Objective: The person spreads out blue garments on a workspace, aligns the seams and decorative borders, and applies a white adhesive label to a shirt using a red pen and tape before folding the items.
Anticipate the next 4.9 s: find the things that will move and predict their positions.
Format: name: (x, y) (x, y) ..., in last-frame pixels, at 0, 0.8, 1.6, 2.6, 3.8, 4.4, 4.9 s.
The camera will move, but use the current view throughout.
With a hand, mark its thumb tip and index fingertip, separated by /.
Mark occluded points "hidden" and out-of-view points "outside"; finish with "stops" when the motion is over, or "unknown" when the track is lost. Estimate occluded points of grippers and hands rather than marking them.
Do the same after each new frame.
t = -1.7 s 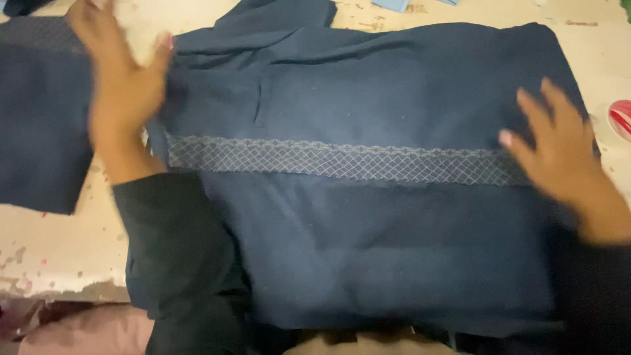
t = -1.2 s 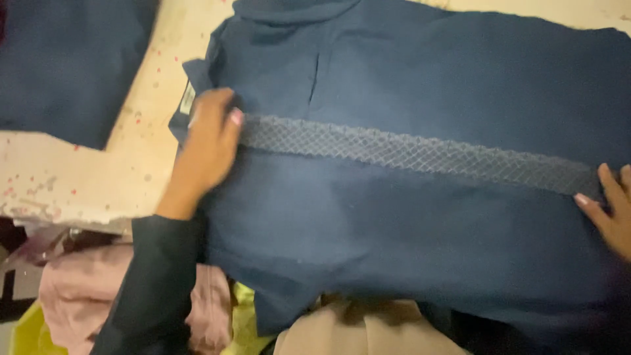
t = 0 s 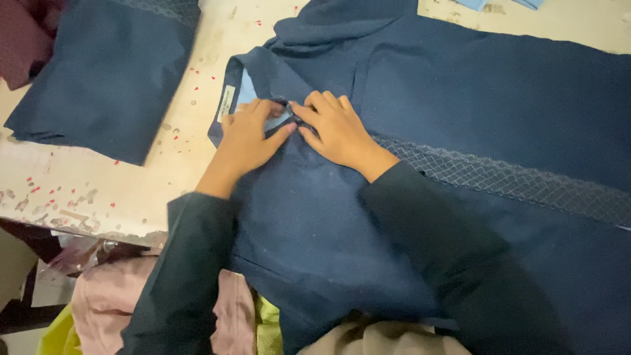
navy short-sleeved shirt with embroidered placket: (434, 168) (433, 166) (430, 165) (458, 161) (371, 173) (374, 174) (392, 160)
left hand: (291, 133)/(281, 115) (269, 117)/(269, 127) (271, 117)/(266, 95) (281, 113)/(264, 83) (170, 215)/(150, 202) (188, 193)/(162, 171) (191, 170)/(172, 169)
right hand: (304, 128)/(291, 111) (306, 133)/(287, 116) (303, 135)/(294, 129) outside outside outside outside

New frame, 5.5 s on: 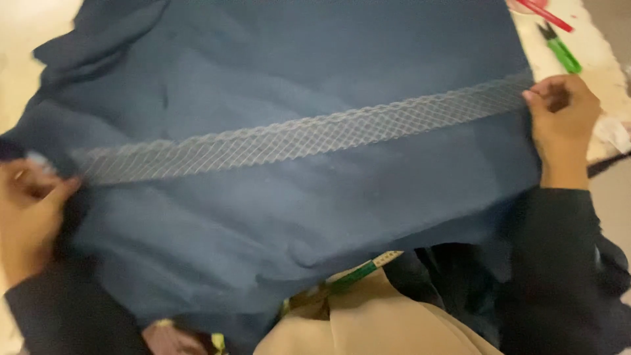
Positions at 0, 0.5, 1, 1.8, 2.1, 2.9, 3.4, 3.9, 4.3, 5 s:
navy short-sleeved shirt with embroidered placket: (306, 138) (328, 156) (352, 176) (352, 176) (352, 176) (360, 171) (378, 165) (353, 161) (364, 216) (286, 68)
left hand: (76, 178)/(36, 163) (177, 190)/(151, 163) (335, 218)/(299, 160) (333, 206)/(298, 150) (322, 203)/(302, 154) (170, 266)/(163, 284) (179, 279)/(169, 289) (122, 173)/(98, 136) (296, 233)/(295, 202) (130, 206)/(138, 187)

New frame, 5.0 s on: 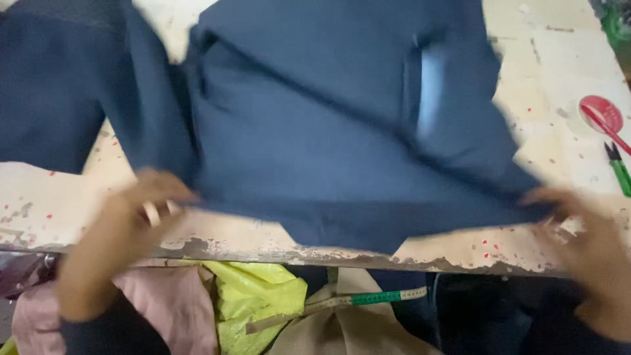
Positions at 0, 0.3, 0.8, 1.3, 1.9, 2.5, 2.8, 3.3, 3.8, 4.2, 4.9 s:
navy short-sleeved shirt with embroidered placket: (340, 108) (343, 133) (352, 127) (382, 116) (369, 118) (369, 118) (369, 118) (357, 135) (349, 139) (417, 143) (383, 139)
left hand: (185, 214)/(194, 198) (283, 225)/(280, 203) (305, 246)/(305, 194) (303, 252)/(304, 198) (304, 253)/(300, 197) (351, 261)/(359, 218) (239, 213)/(236, 179) (134, 184)/(116, 197) (79, 113)/(86, 108) (420, 263)/(453, 218) (314, 213)/(309, 155)
right hand: (547, 222)/(538, 198) (464, 225)/(487, 174) outside (572, 185)/(583, 163) (529, 198)/(541, 168) (449, 233)/(455, 196) (449, 233)/(450, 196) (445, 226)/(449, 193) (452, 227)/(441, 191) (618, 242)/(581, 224) (486, 195)/(500, 164)

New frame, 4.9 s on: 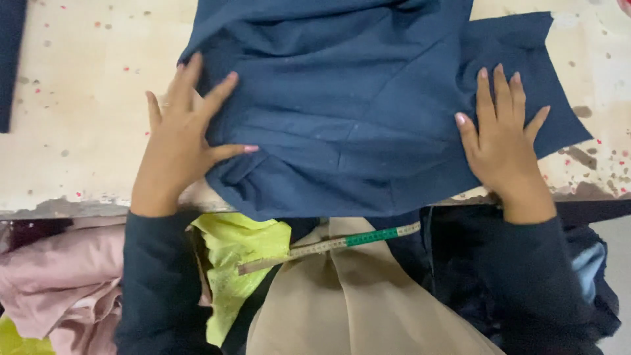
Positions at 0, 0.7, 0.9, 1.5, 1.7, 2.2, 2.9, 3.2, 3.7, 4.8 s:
navy short-sleeved shirt with embroidered placket: (340, 54) (335, 12) (337, 6) outside outside outside outside outside outside outside
left hand: (254, 154)/(234, 82) (259, 158)/(233, 141) (252, 145)/(217, 130) (355, 115)/(327, 53) (342, 87)/(349, 3) (318, 108)/(341, 73) (328, 108)/(319, 94) (330, 108)/(310, 92) (331, 107)/(328, 95) (317, 97)/(309, 81)
right hand: (460, 114)/(481, 72) (417, 91)/(416, 45) (336, 133)/(314, 107) outside outside outside (340, 87)/(344, 90) (342, 91)/(340, 97) (349, 90)/(343, 96) (454, 158)/(459, 123)

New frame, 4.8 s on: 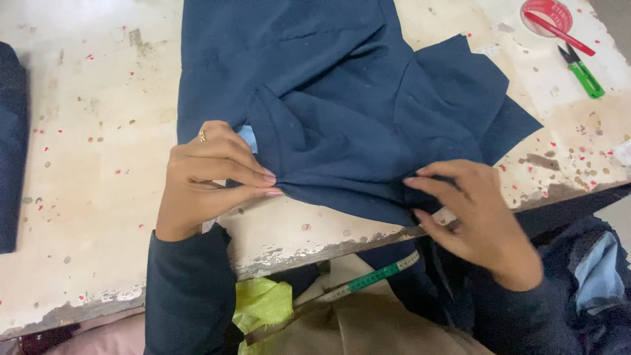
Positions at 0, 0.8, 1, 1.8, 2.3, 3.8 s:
left hand: (281, 194)/(271, 185) (280, 181)/(267, 172) (276, 162)/(262, 153) (268, 158)/(254, 148) (269, 167)/(254, 160) (356, 216)/(358, 226)
right hand: (416, 209)/(410, 181) (425, 181)/(425, 195) (425, 173)/(428, 184) (419, 181)/(427, 181) (420, 176)/(447, 181) (382, 225)/(388, 221)

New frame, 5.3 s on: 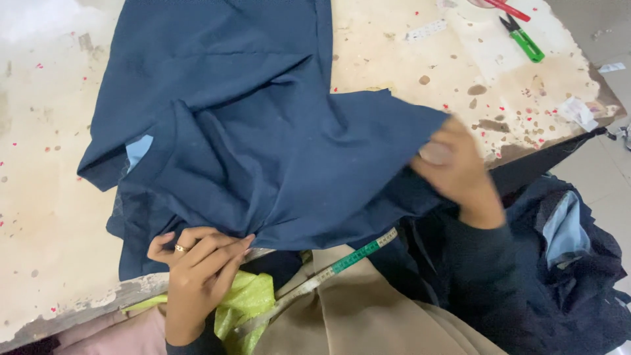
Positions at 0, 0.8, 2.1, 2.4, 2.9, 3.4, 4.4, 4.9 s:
left hand: (242, 245)/(252, 246) (247, 242)/(253, 247) (235, 233)/(235, 240) (237, 234)/(238, 239) (237, 234)/(238, 240) (238, 234)/(239, 240) (240, 234)/(239, 239) (236, 241)/(236, 245)
right hand: (414, 155)/(418, 147) (378, 160)/(383, 96) (430, 129)/(431, 129) (407, 143)/(405, 120) (412, 144)/(395, 142) (388, 148)/(388, 135) (407, 125)/(418, 99) (425, 104)/(423, 90)

